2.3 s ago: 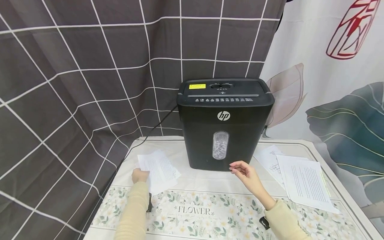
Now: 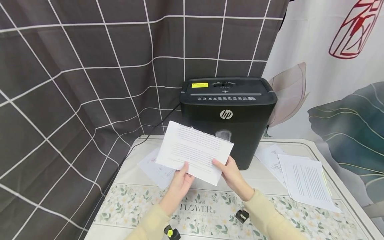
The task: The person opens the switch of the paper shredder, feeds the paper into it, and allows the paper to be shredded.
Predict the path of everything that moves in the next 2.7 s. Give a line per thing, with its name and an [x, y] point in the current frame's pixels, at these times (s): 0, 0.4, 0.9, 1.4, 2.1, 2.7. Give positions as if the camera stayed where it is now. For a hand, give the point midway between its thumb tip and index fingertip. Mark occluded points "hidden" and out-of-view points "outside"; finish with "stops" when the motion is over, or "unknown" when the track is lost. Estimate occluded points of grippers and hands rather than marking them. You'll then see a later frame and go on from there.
torn sheet with printed text: [194, 153] [205, 150] [216, 142] [218, 135] [222, 113] [226, 87]
left hand: [188, 159] [193, 158] [181, 141] [190, 136] [193, 117] [194, 91]
right hand: [216, 156] [226, 153] [235, 143] [240, 132] [255, 112] [261, 87]

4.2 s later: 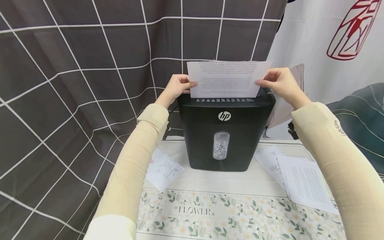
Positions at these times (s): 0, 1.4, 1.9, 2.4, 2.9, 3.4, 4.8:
torn sheet with printed text: [226, 79] [226, 86] [226, 92] [225, 96] hidden hidden hidden
left hand: [200, 84] [203, 82] [206, 82] [208, 83] [208, 84] [194, 88] [156, 153]
right hand: [262, 84] [256, 86] [253, 87] [254, 84] [254, 82] [255, 87] [247, 141]

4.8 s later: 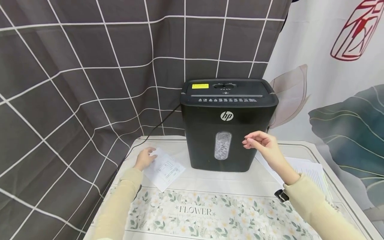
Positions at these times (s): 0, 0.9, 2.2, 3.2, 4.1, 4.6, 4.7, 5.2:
torn sheet with technical drawing and red stamp: [163, 169] [161, 171] [163, 173] [161, 157] [173, 160] [187, 162] [190, 157] [210, 155]
left hand: [157, 153] [163, 171] [150, 163] [145, 155] [161, 160] [170, 157] [173, 157] [189, 157]
right hand: [249, 141] [247, 156] [244, 158] [245, 158] [245, 160] [240, 161] [239, 159] [244, 156]

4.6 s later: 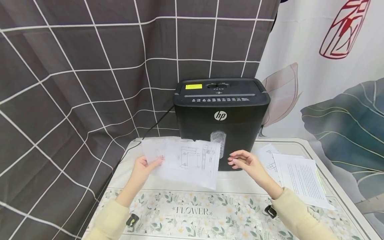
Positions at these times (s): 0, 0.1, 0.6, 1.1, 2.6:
torn sheet with technical drawing and red stamp: [182, 162] [185, 157] [204, 155] [216, 153] [220, 113]
left hand: [165, 159] [168, 158] [184, 157] [194, 157] [191, 114]
right hand: [235, 159] [234, 158] [238, 154] [240, 156] [249, 114]

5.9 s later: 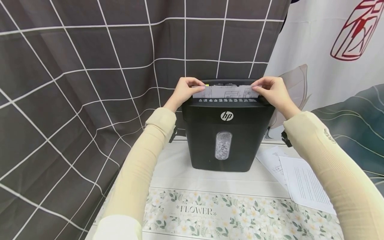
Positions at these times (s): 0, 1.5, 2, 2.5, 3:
left hand: [207, 86] [221, 86] [250, 127] [263, 162] [269, 175]
right hand: [255, 87] [292, 86] [314, 117] [323, 155] [334, 192]

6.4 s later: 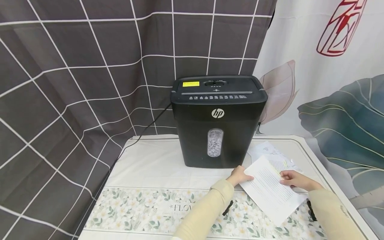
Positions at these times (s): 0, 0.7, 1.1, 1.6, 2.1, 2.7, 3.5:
torn text sheet with yellow-marked edge: [272, 189] [256, 180] [240, 172] [227, 163] [222, 161] [221, 150] [220, 105]
left hand: [254, 178] [240, 172] [224, 169] [212, 166] [205, 163] [199, 151] [191, 106]

